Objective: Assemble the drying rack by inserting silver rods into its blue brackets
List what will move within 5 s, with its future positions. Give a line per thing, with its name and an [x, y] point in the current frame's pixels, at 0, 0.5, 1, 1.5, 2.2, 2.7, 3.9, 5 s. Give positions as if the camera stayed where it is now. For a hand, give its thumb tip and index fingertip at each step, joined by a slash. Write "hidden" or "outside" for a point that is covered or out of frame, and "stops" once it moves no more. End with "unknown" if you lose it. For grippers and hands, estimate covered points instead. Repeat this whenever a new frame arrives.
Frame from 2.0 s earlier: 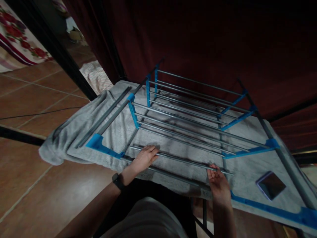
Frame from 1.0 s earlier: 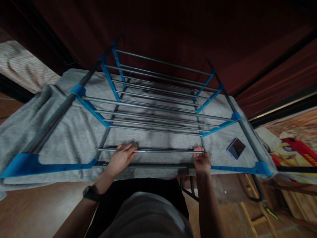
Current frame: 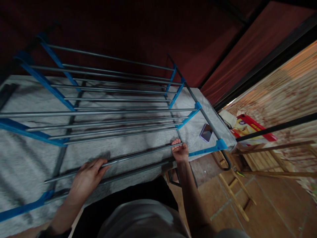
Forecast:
left hand: [108, 167]/[107, 164] [110, 168]/[109, 163] [110, 167]/[109, 164] [112, 167]/[113, 164] [117, 165]/[119, 161] [122, 164]/[123, 161] [119, 165]/[120, 160] [118, 163]/[118, 158]
right hand: [182, 142]/[181, 141] [182, 143]/[181, 141] [182, 143]/[181, 142] [179, 144]/[179, 142] [170, 145]/[171, 143] [159, 149]/[159, 148] [154, 153]/[154, 152] [146, 160]/[144, 154]

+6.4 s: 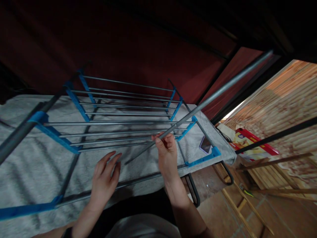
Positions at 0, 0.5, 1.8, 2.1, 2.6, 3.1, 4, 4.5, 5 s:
silver metal rod: [174, 127] [148, 146] [136, 160] [136, 161] [139, 163] [142, 165] [144, 169] [141, 169] [136, 170]
left hand: [118, 165]/[121, 155] [109, 165]/[112, 156] [108, 171]/[111, 165] [110, 171]/[110, 169] [112, 174]/[115, 170] [113, 176]/[113, 175] [113, 182]/[113, 179] [116, 179]/[111, 181] [115, 179]/[111, 181]
right hand: [158, 139]/[160, 137] [143, 148]/[145, 144] [175, 150]/[176, 150] [176, 151]/[177, 151] [179, 153]/[179, 152] [179, 154]/[180, 154] [183, 158]/[181, 156] [183, 156]/[181, 156] [183, 153]/[180, 159]

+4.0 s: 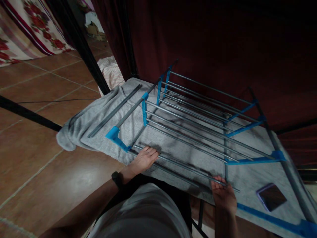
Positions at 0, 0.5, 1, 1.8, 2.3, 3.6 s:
silver metal rod: [181, 165] [179, 163] [174, 161] [180, 158] [180, 158] [177, 157]
left hand: [159, 159]/[159, 156] [161, 158]/[157, 156] [160, 157]/[156, 156] [156, 152]/[155, 150] [154, 151]/[155, 150] [157, 153]/[156, 150]
right hand: [226, 185]/[223, 181] [226, 182]/[224, 181] [228, 180]/[222, 183] [231, 182]/[232, 181] [230, 182]/[231, 179] [230, 180]/[229, 179]

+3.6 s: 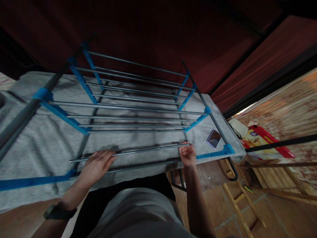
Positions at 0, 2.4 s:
silver metal rod: [141, 150] [145, 160]
left hand: [115, 159]/[115, 156] [113, 171]/[115, 165]
right hand: [189, 145]/[188, 144] [192, 155]/[193, 156]

